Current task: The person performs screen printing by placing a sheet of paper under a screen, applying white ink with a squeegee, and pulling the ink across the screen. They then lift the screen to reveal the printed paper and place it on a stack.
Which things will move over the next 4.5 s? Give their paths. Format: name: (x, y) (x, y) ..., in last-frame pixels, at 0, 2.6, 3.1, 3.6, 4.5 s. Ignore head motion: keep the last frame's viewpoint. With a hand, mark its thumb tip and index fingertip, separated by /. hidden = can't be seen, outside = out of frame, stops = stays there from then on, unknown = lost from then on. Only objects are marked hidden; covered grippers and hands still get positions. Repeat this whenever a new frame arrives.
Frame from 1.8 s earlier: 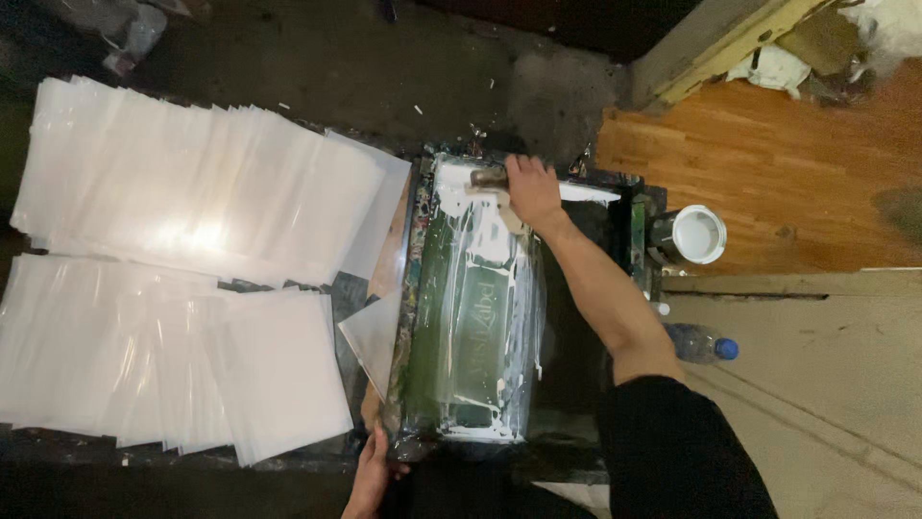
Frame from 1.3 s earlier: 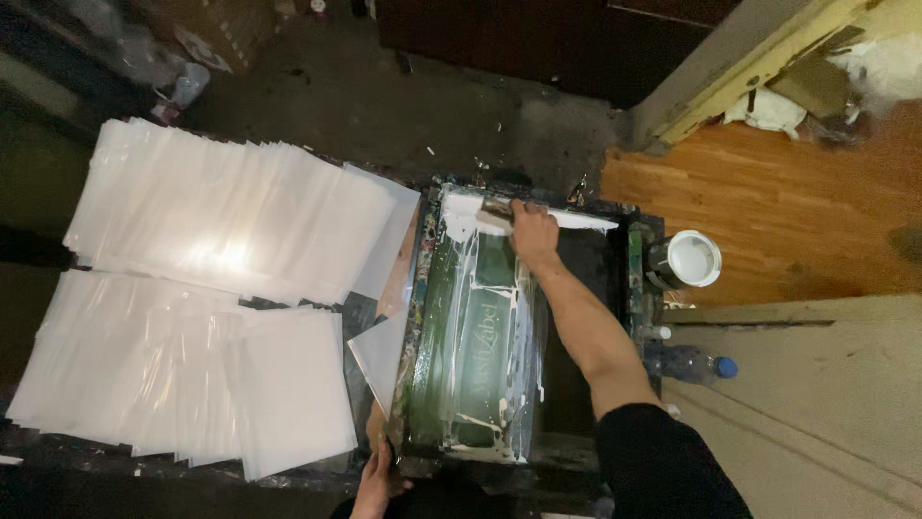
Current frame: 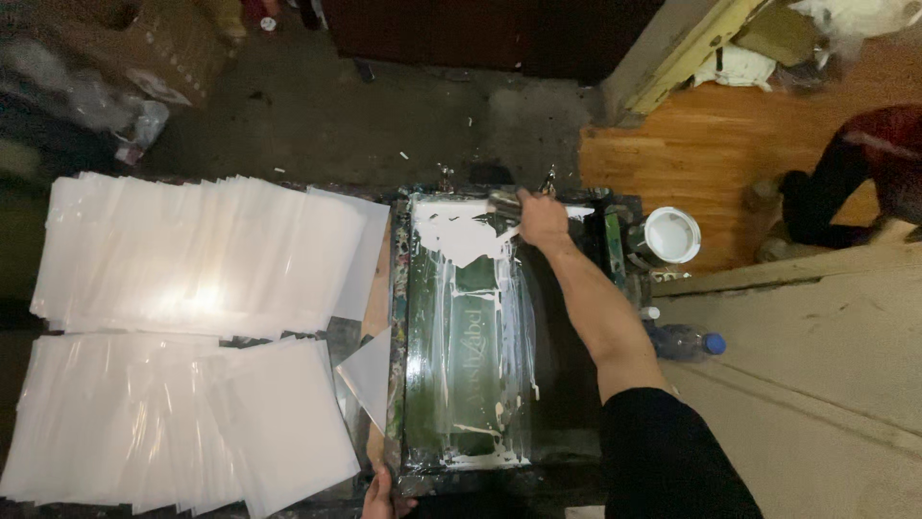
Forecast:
small wooden squeegee: (511, 206) (563, 199) (480, 197) (465, 203) (468, 232)
right hand: (522, 227)/(523, 200) (551, 219)/(570, 214) (480, 218)/(489, 210) (479, 212)/(468, 190) (483, 261)/(473, 226)

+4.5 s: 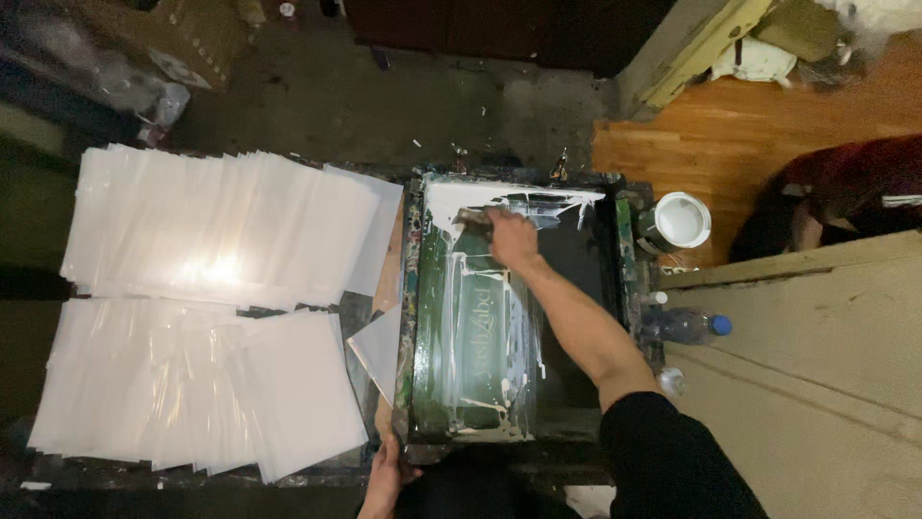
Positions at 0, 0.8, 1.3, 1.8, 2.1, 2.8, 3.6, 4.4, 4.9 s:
small wooden squeegee: (483, 218) (480, 370) (496, 317) (481, 305) (481, 259) (479, 267) (476, 275) (552, 364) (621, 229)
screen printing frame: (516, 317) (517, 308) (530, 329) (509, 311) (509, 309) (509, 299) (505, 305) (535, 320) (577, 270)
left hand: (391, 433)/(407, 432) (395, 417)/(399, 417) (409, 382)/(415, 390) (395, 423)/(397, 421) (396, 426)/(394, 421) (394, 417)/(392, 421) (390, 428)/(393, 418) (358, 396)/(385, 405) (451, 335)/(423, 335)
right hand: (497, 246)/(488, 211) (494, 392)/(489, 359) (502, 347)/(509, 307) (487, 321)/(492, 300) (489, 273)/(494, 249) (488, 291)/(491, 261) (499, 283)/(490, 272) (564, 387)/(578, 360) (598, 222)/(628, 211)

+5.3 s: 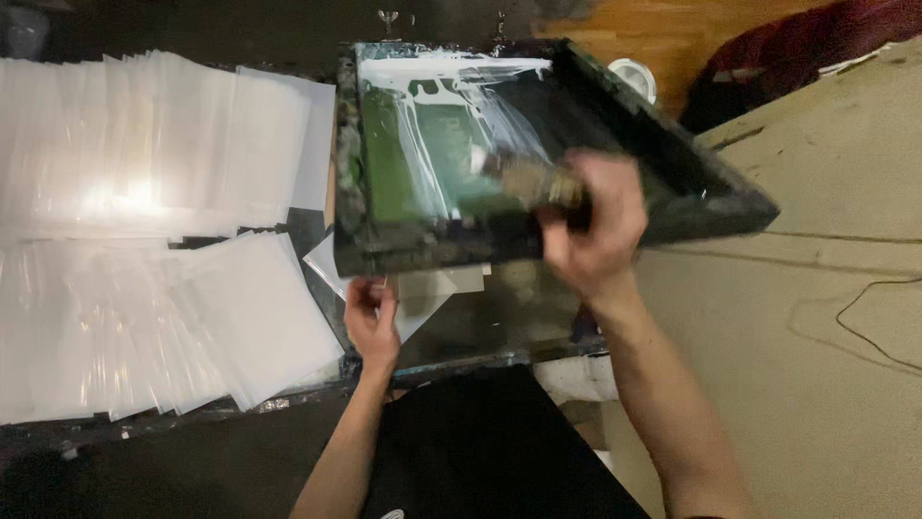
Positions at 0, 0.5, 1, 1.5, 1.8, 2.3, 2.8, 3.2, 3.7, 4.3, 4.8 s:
small wooden squeegee: (536, 179) (447, 281) (437, 156) (453, 291) (543, 165) (596, 28) (590, 16) (618, 26) (586, 8) (495, 243) (426, 263)
screen printing frame: (511, 151) (471, 191) (477, 200) (473, 202) (512, 148) (533, 88) (497, 85) (548, 89) (533, 84) (497, 173) (468, 195)
translucent white sheet: (447, 281) (447, 281) (447, 281) (447, 281) (447, 281) (435, 223) (238, 303) outside stops
translucent white sheet: (389, 288) (389, 288) (389, 288) (389, 288) (389, 288) (389, 288) (389, 288) (438, 246) (434, 226) hidden hidden
left hand: (390, 288)/(380, 281) (369, 337)/(381, 337) (372, 348)/(381, 343) (366, 344)/(376, 346) (378, 258)/(378, 241) (408, 232)/(382, 237) (247, 292)/(207, 309) (469, 297)/(454, 243) (460, 279)/(449, 225) (427, 318)/(395, 280) (397, 334)/(369, 334)
right hand: (546, 203)/(568, 165) (460, 303)/(455, 271) (455, 176)/(445, 141) (472, 312)/(460, 277) (562, 186)/(572, 157) (589, 44)/outside (566, 49)/outside (603, 41)/outside (578, 17)/outside (511, 249)/(518, 230) (446, 272)/(432, 256)

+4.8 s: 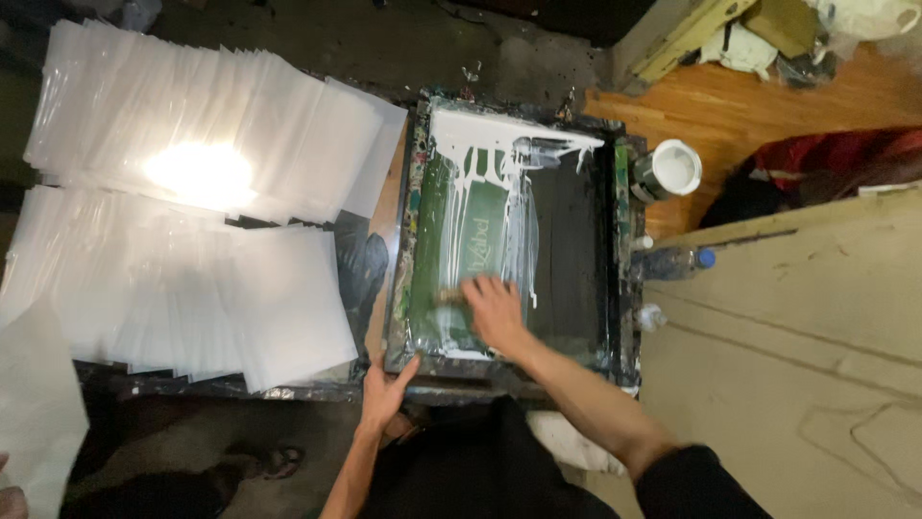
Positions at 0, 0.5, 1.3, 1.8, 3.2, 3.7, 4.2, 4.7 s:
small wooden squeegee: (458, 296) (477, 213) (477, 212) (469, 312) (674, 126) (695, 99) (678, 102) (679, 109)
screen printing frame: (511, 241) (506, 244) (506, 242) (506, 245) (617, 178) (606, 170) (624, 173) (620, 173)
translucent white sheet: hidden hidden hidden hidden (459, 284) (236, 382) (236, 382) hidden
translucent white sheet: hidden hidden hidden hidden hidden (293, 325) (471, 265) (467, 266)
translucent white sheet: hidden hidden hidden hidden hidden hidden (448, 270) (426, 271)
left hand: (419, 357)/(388, 351) (392, 355)/(400, 361) (394, 353)/(388, 356) (392, 354)/(386, 357) (391, 282)/(377, 287) (348, 357)/(334, 329) (498, 331)/(489, 296) (503, 330)/(490, 295)
right hand: (475, 308)/(466, 289) (495, 243)/(487, 201) (490, 230)/(490, 203) (479, 338)/(478, 309) (669, 140)/(709, 120) (673, 128)/(722, 95) (661, 125)/(713, 103) (659, 117)/(715, 98)

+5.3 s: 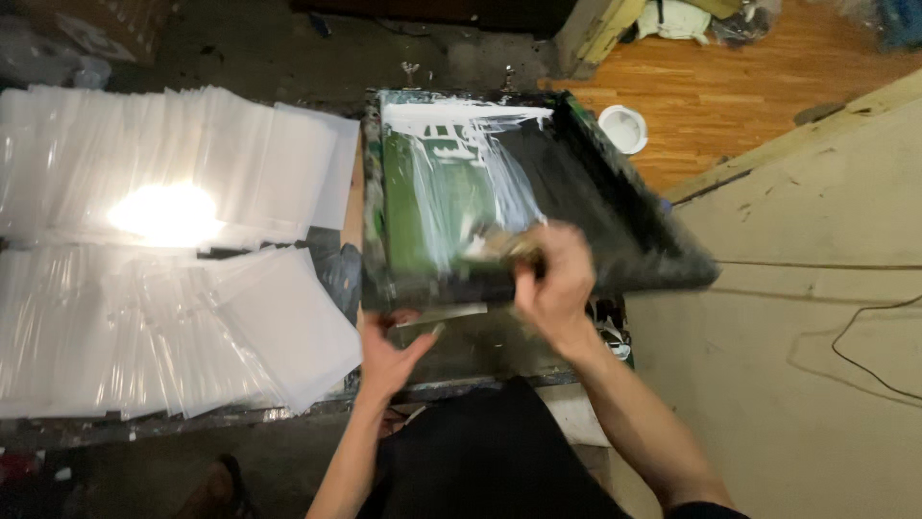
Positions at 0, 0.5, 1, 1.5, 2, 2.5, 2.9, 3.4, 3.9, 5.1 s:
small wooden squeegee: (507, 247) (447, 262) (449, 280) (441, 220) (524, 226) (550, 55) outside (562, 12) (566, 27) (500, 267)
screen printing frame: (511, 195) (480, 232) (477, 235) (476, 230) (516, 191) (562, 129) (565, 92) (580, 105) (563, 102) (508, 212)
translucent white sheet: (454, 310) (454, 310) (454, 310) (454, 310) (454, 310) (447, 257) (304, 320) (104, 436) stops
translucent white sheet: hidden hidden hidden hidden (428, 262) (428, 262) (428, 262) (428, 262) (462, 249) hidden
left hand: (437, 340)/(413, 316) (375, 356)/(380, 351) (382, 359)/(381, 356) (375, 358)/(380, 357) (335, 301)/(376, 274) (418, 269)/(401, 274) (262, 333)/(258, 350) (402, 323)/(382, 295) (460, 296)/(451, 265) (432, 338)/(400, 316)
right hand: (519, 253)/(525, 240) (464, 268)/(458, 254) (461, 299)/(454, 269) (456, 231)/(451, 209) (541, 244)/(551, 217) (545, 84)/(577, 42) (541, 35)/outside (557, 37)/outside (565, 36)/(601, 41) (516, 278)/(520, 259)

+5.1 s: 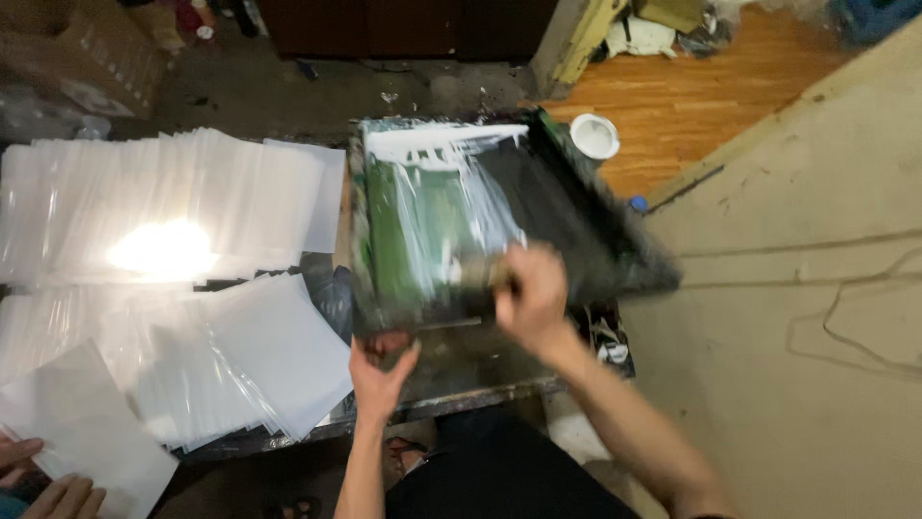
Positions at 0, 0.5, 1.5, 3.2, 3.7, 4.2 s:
small wooden squeegee: (484, 270) (448, 317) (429, 217) hidden hidden hidden
screen printing frame: (490, 219) (467, 246) (464, 245) hidden hidden (524, 81)
translucent white sheet: hidden hidden hidden (425, 282) (411, 301) (372, 297)
left hand: (426, 349)/(394, 330) (424, 392)/(392, 373) (415, 393)/(380, 380) (379, 344)/(393, 319) (360, 365)/(374, 335) (326, 371)/(344, 338)
right hand: (500, 279)/(503, 261) (469, 334)/(455, 311) (448, 220)/(438, 207) unknown

